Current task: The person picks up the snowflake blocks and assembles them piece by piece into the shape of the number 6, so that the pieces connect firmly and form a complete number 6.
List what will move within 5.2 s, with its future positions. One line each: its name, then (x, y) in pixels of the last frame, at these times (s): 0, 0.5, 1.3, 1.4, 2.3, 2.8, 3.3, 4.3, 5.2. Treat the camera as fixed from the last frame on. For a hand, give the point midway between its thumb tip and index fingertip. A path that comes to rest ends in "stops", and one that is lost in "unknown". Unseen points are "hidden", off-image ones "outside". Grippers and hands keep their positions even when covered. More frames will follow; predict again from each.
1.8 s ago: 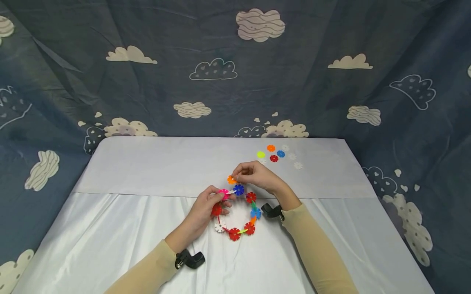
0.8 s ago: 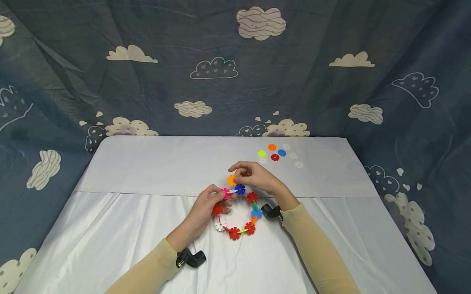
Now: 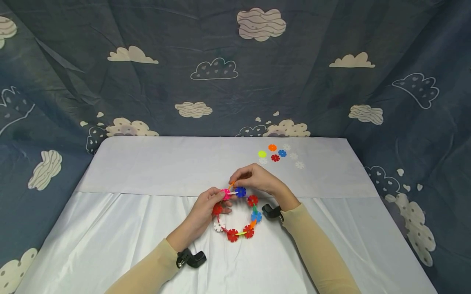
white snowflake block: (263, 161) (263, 161) (263, 161) (263, 161) (264, 161) (248, 165) (231, 180) (229, 183) (231, 190)
right hand: (239, 184) (240, 184) (237, 187) (236, 185) (272, 162) (253, 165) (237, 177) (238, 175) unknown

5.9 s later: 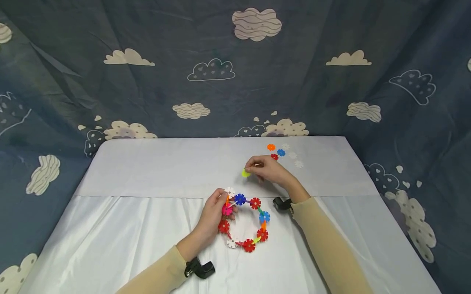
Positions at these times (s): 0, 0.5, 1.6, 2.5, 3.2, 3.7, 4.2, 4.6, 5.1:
neon yellow snowflake block: (246, 173) (234, 185) (232, 185) (228, 189) (229, 189) (230, 189) stops
red snowflake block: (274, 157) (274, 157) (274, 157) (273, 156) (237, 179) (233, 180) stops
right hand: (252, 169) (241, 182) (239, 180) (279, 155) (244, 175) (240, 179) stops

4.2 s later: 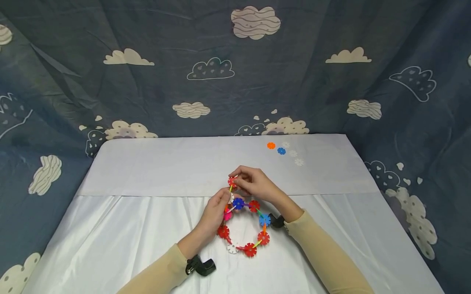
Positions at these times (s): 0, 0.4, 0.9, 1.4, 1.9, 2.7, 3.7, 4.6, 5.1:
multicolored snowflake block ring: (244, 227) (245, 226) (245, 227) (246, 229) (246, 231) (246, 231) (248, 234) stops
orange snowflake block: (227, 207) (228, 208) (229, 207) (230, 207) (229, 209) (229, 212) (228, 215) stops
white snowflake block: (230, 198) (231, 198) (232, 198) (233, 197) (233, 199) (233, 202) (229, 206) stops
neon yellow snowflake block: (230, 189) (232, 190) (233, 190) (234, 190) (233, 192) (233, 192) (230, 197) stops
red snowflake block: (232, 181) (234, 181) (234, 181) (235, 181) (233, 184) (234, 186) (231, 189) stops
blue snowflake block: (281, 150) (281, 150) (281, 150) (281, 150) (281, 150) (281, 150) (282, 158) (244, 181) (239, 185)
right hand: (238, 179) (239, 178) (240, 178) (240, 178) (239, 182) (242, 179) (290, 154) (252, 183) (247, 186)

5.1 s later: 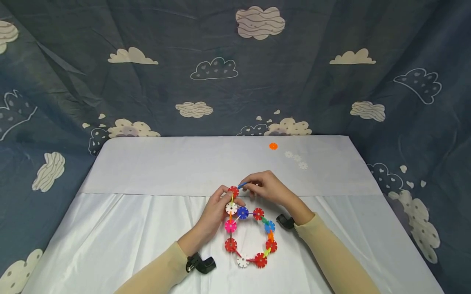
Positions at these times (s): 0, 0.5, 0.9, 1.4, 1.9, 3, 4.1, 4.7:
neon yellow snowflake block: (232, 199) (232, 200) (232, 201) (232, 202) (229, 206) (229, 205) (229, 208) (228, 210)
white snowflake block: (303, 166) (303, 166) (303, 166) (303, 166) hidden (243, 179) (239, 188) (235, 186)
right hand: (249, 187) (248, 187) (247, 190) (246, 189) (289, 155) (252, 176) (247, 185) (281, 143)

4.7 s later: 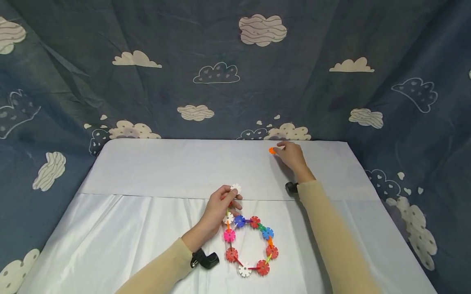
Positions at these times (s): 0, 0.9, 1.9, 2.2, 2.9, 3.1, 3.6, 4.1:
multicolored snowflake block ring: (251, 245) (250, 245) (249, 243) (248, 243) (252, 245) (253, 241) (252, 229) (243, 214)
orange snowflake block: (229, 227) (228, 228) (228, 224) (227, 224) (230, 226) (232, 222) (229, 207) (226, 194)
white snowflake block: (228, 218) (227, 219) (228, 215) (228, 215) (229, 217) (231, 213) (235, 197) (227, 187)
neon yellow snowflake block: (227, 212) hidden hidden hidden (228, 211) (230, 205) (235, 191) (227, 180)
red snowflake block: hidden hidden hidden hidden hidden (231, 197) (235, 184) (227, 174)
blue snowflake block: hidden hidden hidden hidden hidden (231, 191) (240, 176) (231, 167)
white snowflake block: (235, 189) (233, 189) (234, 186) (235, 187) (235, 188) (236, 184) (245, 172) (235, 162)
orange snowflake block: (272, 150) (244, 187) (242, 186) (243, 187) (242, 186) (244, 182) (252, 171) (243, 161)
left hand: (244, 192) (241, 192) (241, 190) (242, 190) (242, 189) (242, 185) (252, 191) (235, 169)
right hand: (281, 147) (253, 189) (251, 188) (251, 188) (251, 187) (252, 184) (260, 173) (252, 162)

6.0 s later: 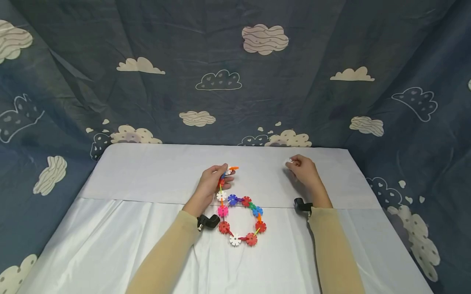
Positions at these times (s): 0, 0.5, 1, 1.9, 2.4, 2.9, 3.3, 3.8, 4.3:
white snowflake block: (289, 162) (244, 168) (243, 169) (240, 169) (238, 168) (240, 170) (241, 170) (240, 171) (240, 175)
white snowflake block: (288, 165) (288, 165) (288, 165) hidden hidden (267, 170) (249, 168) (248, 170) (247, 172)
left hand: (235, 167) (241, 169) (241, 171) (238, 170) (241, 168) (245, 169) (246, 169) (246, 170) (246, 173)
right hand: (292, 163) (251, 164) (250, 167) (291, 160) (296, 166) (274, 168) (259, 168) (256, 169) (254, 172)

